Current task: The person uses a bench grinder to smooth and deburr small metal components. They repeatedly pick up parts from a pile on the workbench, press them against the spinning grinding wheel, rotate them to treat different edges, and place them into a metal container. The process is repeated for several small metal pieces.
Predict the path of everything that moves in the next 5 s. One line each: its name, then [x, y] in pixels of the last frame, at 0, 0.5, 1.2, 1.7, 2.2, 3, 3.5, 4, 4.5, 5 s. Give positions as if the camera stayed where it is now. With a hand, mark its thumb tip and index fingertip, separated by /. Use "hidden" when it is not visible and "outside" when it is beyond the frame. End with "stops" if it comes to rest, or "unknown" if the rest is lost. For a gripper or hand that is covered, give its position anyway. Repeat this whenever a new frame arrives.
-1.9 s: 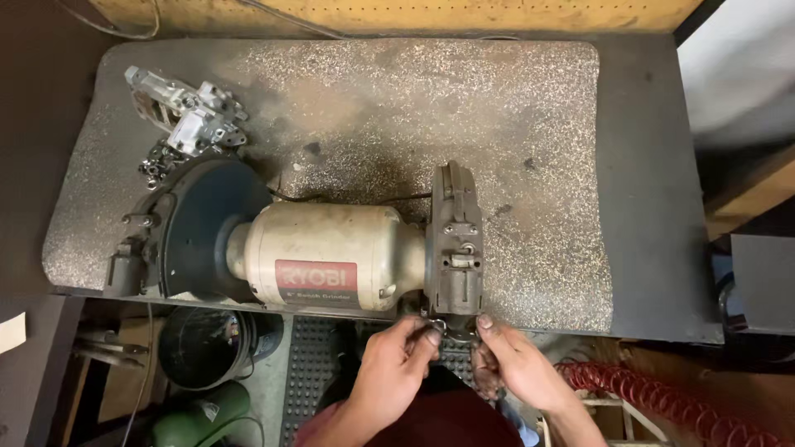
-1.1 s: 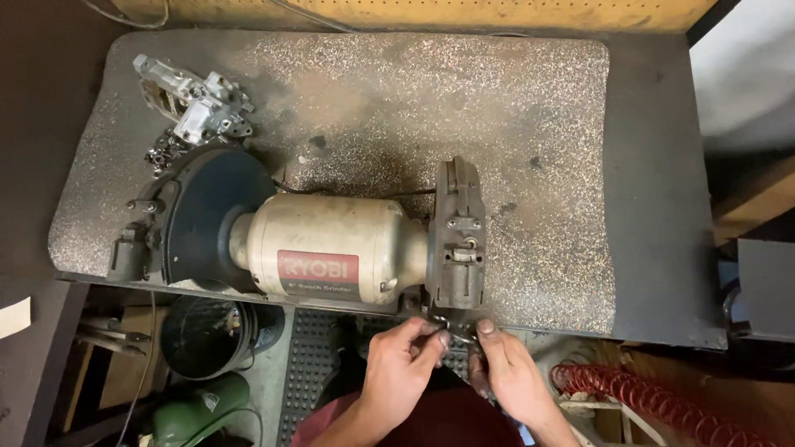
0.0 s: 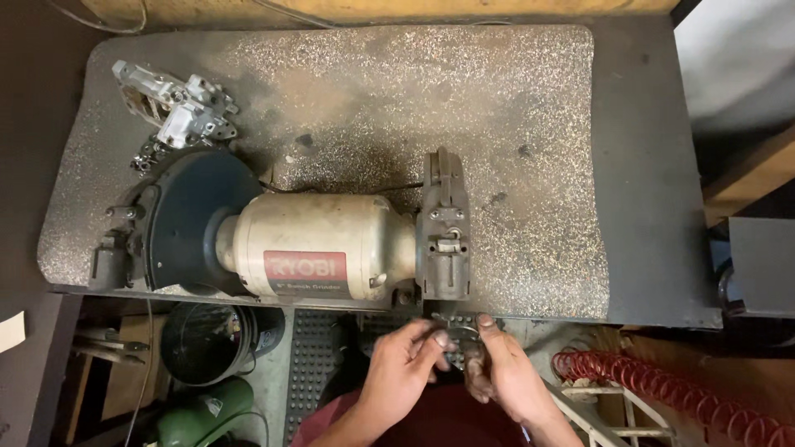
left hand: [442, 336]/[448, 343] [445, 333]/[442, 346] [448, 337]/[445, 356] [450, 333]/[448, 345] [443, 330]/[444, 337] [440, 322]/[433, 334] [443, 324]/[436, 334] [439, 324]/[436, 335] stops
right hand: [482, 316]/[479, 378] [484, 327]/[467, 320] [467, 337]/[467, 349] [471, 339]/[473, 346] [462, 319]/[452, 338] [460, 325]/[466, 340] [464, 332]/[468, 349] [461, 335]/[462, 352] [493, 333]/[446, 361] [454, 339]/[455, 355]

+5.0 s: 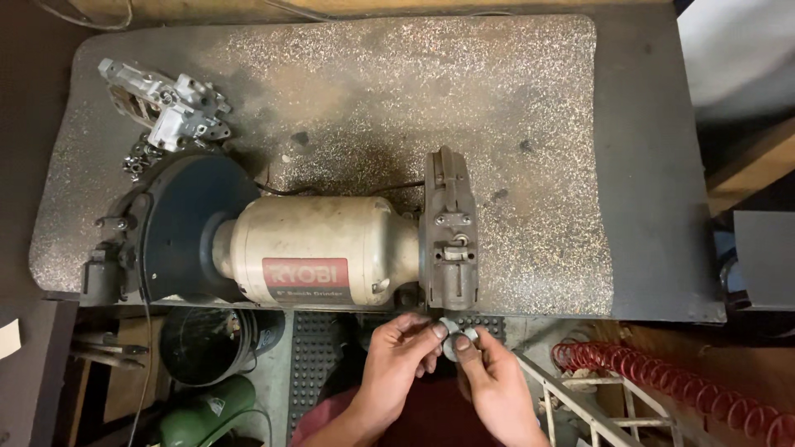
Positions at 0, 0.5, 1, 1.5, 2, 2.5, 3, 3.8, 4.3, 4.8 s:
flat silver notched lever plate: [457, 338] [453, 334] [460, 338] [460, 339] [456, 337] [459, 337] [449, 334] [450, 336] [438, 344] [437, 347]
left hand: [443, 327]/[433, 340] [434, 325]/[434, 337] [434, 327]/[430, 338] [435, 340]/[436, 348] [427, 340]/[428, 351] [432, 333]/[428, 353] [427, 326]/[425, 349] [425, 344]/[427, 353] [423, 367]/[415, 373] [428, 372]/[432, 371]
right hand: [458, 341]/[458, 357] [447, 340]/[443, 344] [455, 360]/[452, 346] [458, 349]/[450, 338] [454, 351]/[451, 340] [461, 348]/[457, 336] [466, 342]/[462, 335] [464, 353]/[467, 352] [452, 348]/[454, 354] [449, 342]/[449, 346]

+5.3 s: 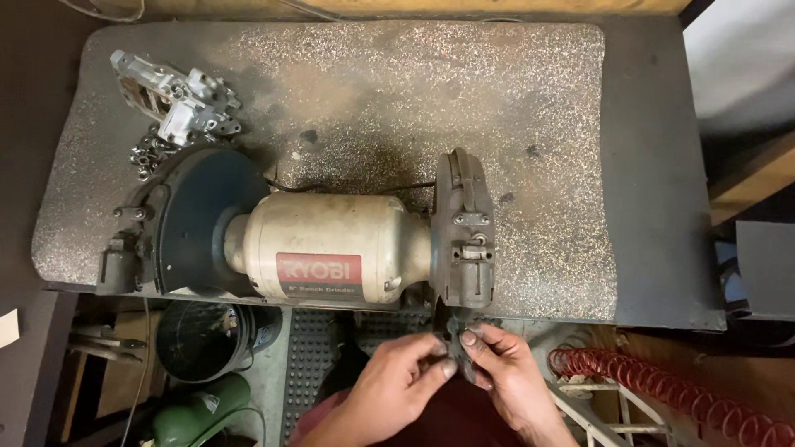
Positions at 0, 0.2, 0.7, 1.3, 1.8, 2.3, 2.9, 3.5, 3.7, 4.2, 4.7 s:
flat silver notched lever plate: [455, 345] [457, 348] [457, 351] [454, 342] [453, 342] [451, 340] [453, 326] [447, 332] stops
left hand: [451, 365]/[447, 364] [453, 369]/[458, 358] [458, 376]/[457, 366] [447, 353]/[438, 363] [442, 337]/[432, 350] [434, 340]/[428, 347] [435, 336]/[439, 344] [437, 346]/[437, 361] [436, 345]/[443, 361] [442, 349]/[442, 367] [446, 345]/[443, 370]
right hand: [463, 341]/[461, 346] [462, 343]/[461, 349] [461, 344]/[460, 348] [469, 356]/[454, 343] [464, 345]/[461, 346] [467, 352]/[461, 351] [476, 327]/[470, 323] [465, 337]/[464, 334] [452, 345]/[450, 358] [458, 340]/[459, 358] [468, 341]/[471, 345]

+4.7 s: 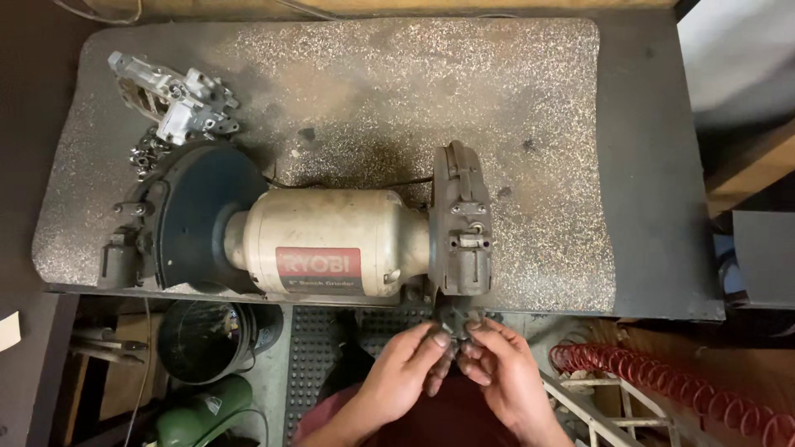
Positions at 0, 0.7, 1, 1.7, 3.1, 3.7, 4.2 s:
flat silver notched lever plate: [453, 325] [482, 344] [456, 350] [274, 378] [7, 394] outside hidden
left hand: [447, 335]/[444, 360] [462, 363]/[453, 382] [428, 360]/[423, 379] [227, 385]/[230, 366] outside outside outside
right hand: [470, 332]/[472, 335] [499, 357]/[488, 355] [474, 375]/[465, 360] [303, 385]/[306, 346] [48, 374]/[22, 385] outside outside

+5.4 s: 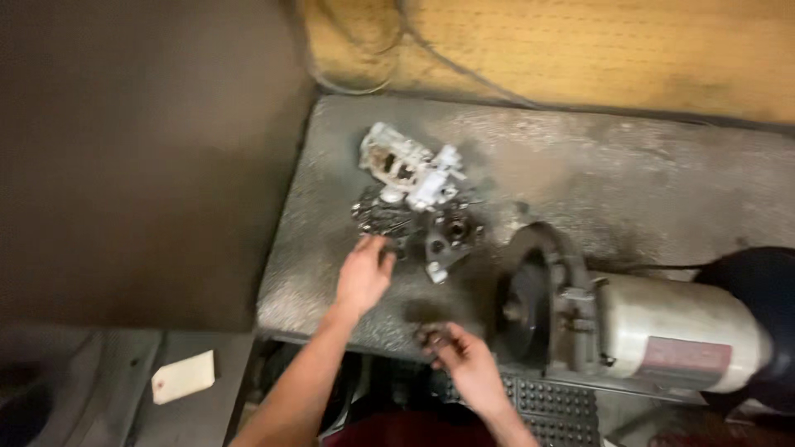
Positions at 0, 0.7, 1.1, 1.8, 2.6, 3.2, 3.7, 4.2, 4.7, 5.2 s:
small dark pin with silver block end: hidden [409, 241] [471, 365] [525, 383] [528, 383] [525, 380] [523, 378] [520, 377] [520, 377] [528, 381]
left hand: [389, 255]/[388, 247] [414, 253]/[413, 237] [466, 371]/[471, 355] [513, 387]/[514, 387] [519, 389]/[518, 385] [514, 386]/[514, 382] [510, 383]/[509, 382] [507, 381]/[506, 381] [510, 381]/[509, 383] [517, 380]/[518, 387]
right hand: [432, 341]/[421, 337] [436, 358]/[434, 343] [472, 386]/[475, 375] [537, 404]/[537, 401] [543, 400]/[538, 397] [544, 389]/[533, 403] [542, 385]/[529, 404] [542, 382]/[527, 406] [542, 381]/[526, 406] [539, 393]/[528, 395]

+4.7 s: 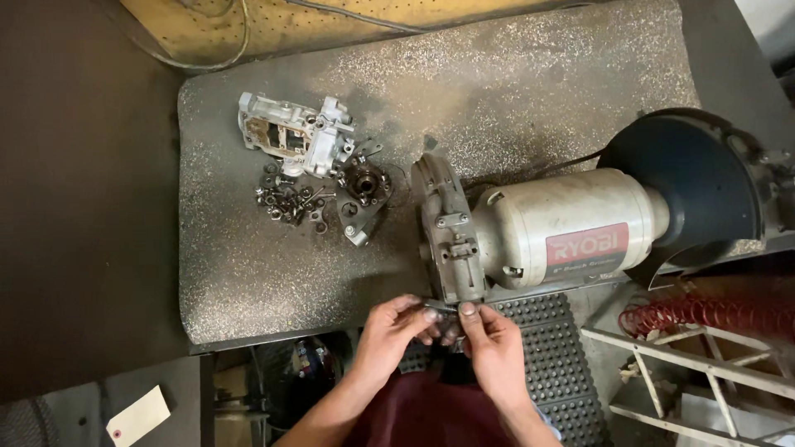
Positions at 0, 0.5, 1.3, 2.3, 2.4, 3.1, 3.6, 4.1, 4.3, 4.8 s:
left hand: [435, 314]/[436, 316] [438, 311]/[442, 317] [439, 307]/[439, 335] [436, 311]/[436, 330] [444, 325]/[443, 326] [434, 307]/[431, 333] [437, 316]/[433, 319] [433, 306]/[431, 320] [433, 304]/[427, 320] [430, 312]/[429, 309]
right hand: [463, 304]/[454, 332] [461, 316]/[453, 321] [467, 307]/[464, 329] [466, 305]/[459, 327] [465, 304]/[460, 330] [462, 310]/[453, 323] [463, 305]/[455, 336] [454, 320]/[451, 320] [450, 324]/[456, 324] [457, 312]/[454, 334]

